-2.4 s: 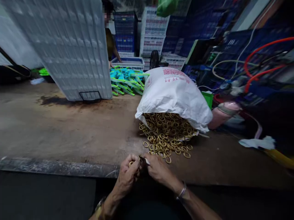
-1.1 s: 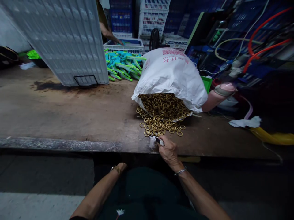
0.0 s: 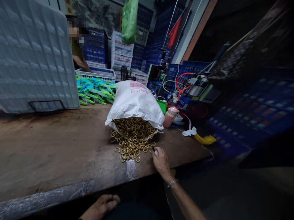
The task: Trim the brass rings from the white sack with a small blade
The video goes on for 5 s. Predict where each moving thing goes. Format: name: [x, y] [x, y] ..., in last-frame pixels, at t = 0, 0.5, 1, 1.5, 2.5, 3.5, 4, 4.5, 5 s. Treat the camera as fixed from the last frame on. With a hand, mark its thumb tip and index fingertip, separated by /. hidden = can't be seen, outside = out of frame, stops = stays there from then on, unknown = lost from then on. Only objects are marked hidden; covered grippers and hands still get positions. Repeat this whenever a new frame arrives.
small blade with white handle: [155, 152] [153, 150] [141, 153] [137, 157] [135, 156] [134, 163] [140, 156] [132, 162] [134, 160]
brass ring: hidden hidden [134, 158] [129, 163] [126, 163] [130, 173] [122, 169] hidden hidden
left hand: [121, 202]/[121, 207] [137, 177]/[139, 178] [134, 168]/[138, 159] [130, 163]/[131, 167] [128, 159]/[127, 168] [128, 173]/[128, 182] [122, 166]/[124, 165] [128, 165]/[125, 164] [127, 165]/[129, 169]
right hand: [155, 153]/[152, 149] [152, 150]/[154, 149] [134, 154]/[134, 156] [130, 156]/[131, 163] [127, 157]/[127, 166] [138, 168]/[132, 167] [138, 158]/[138, 156] [131, 165]/[129, 160] [128, 158]/[129, 168]

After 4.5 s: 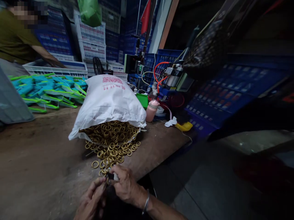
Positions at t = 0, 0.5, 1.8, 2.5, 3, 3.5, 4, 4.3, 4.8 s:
small blade with white handle: [113, 177] [114, 175] [106, 188] [114, 165] [116, 163] [114, 173] [113, 173] [115, 172] [108, 183]
brass ring: [106, 179] [103, 184] [97, 188] [95, 191] hidden hidden hidden hidden hidden
brass ring: hidden hidden hidden hidden hidden [104, 175] [103, 180] [103, 179] [99, 182]
left hand: [106, 186]/[105, 181] [104, 187]/[107, 191] [96, 190]/[98, 198] [95, 189]/[98, 188] unknown
right hand: [112, 181]/[108, 177] [105, 176]/[108, 187] [109, 191]/[103, 195] [114, 168]/[115, 163] [117, 168]/[115, 164] [107, 173]/[111, 182] [104, 176]/[106, 183] [107, 173]/[107, 179] [113, 185]/[106, 187]

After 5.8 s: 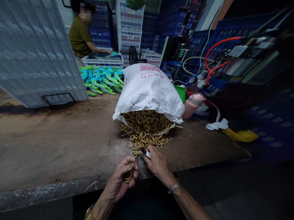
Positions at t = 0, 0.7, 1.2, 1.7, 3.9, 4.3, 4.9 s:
small blade with white handle: [147, 153] [147, 153] [145, 155] [138, 164] hidden hidden [150, 155]
left hand: [133, 163]/[134, 161] [137, 164]/[138, 164] [135, 161]/[134, 168] [134, 160]/[132, 165] unknown
right hand: [145, 154]/[146, 153] [137, 155]/[138, 159] [137, 155]/[138, 162] [143, 167]/[135, 164] unknown

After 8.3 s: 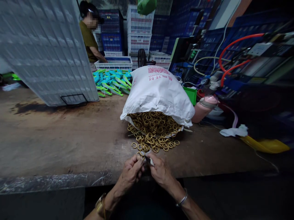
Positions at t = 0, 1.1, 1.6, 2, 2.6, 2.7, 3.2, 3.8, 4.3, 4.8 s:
small blade with white handle: [150, 161] [149, 148] [148, 152] [144, 155] [151, 153] [150, 154] [149, 154] [144, 160] [145, 156] [141, 152]
brass ring: [143, 159] [133, 163] hidden hidden hidden hidden hidden hidden hidden hidden
brass ring: hidden hidden hidden hidden [141, 156] [140, 157] [140, 157] [139, 158] [138, 160] [127, 163]
left hand: [143, 159]/[143, 166] [133, 159]/[135, 162] [129, 156]/[129, 162] [133, 155]/[133, 156] [141, 157]/[140, 160] [141, 157]/[140, 161] [140, 157]/[140, 162] [138, 155]/[137, 160] [138, 158]/[137, 164] [128, 157]/[129, 159]
right hand: [151, 164]/[145, 161] [148, 149]/[147, 145] [146, 153]/[144, 150] [148, 157]/[144, 155] [143, 154]/[145, 158] [142, 154]/[145, 158] [141, 154]/[143, 158] [147, 164]/[140, 161] [150, 161]/[144, 157] [143, 155]/[141, 153]

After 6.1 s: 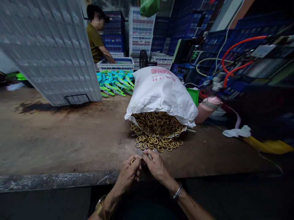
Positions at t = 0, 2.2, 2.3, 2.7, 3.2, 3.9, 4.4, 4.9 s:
small blade with white handle: [149, 156] [163, 149] [164, 148] [160, 151] [155, 152] [153, 147] [150, 148] [147, 155]
brass ring: hidden [152, 151] [153, 151] [147, 153] [144, 153] [143, 148] [142, 148] [143, 152]
right hand: [143, 154]/[144, 160] [156, 147]/[157, 150] [156, 147]/[158, 150] [151, 150]/[152, 151] [147, 151]/[147, 153] [145, 146]/[145, 150] [143, 147]/[144, 152] [150, 156]/[145, 154]

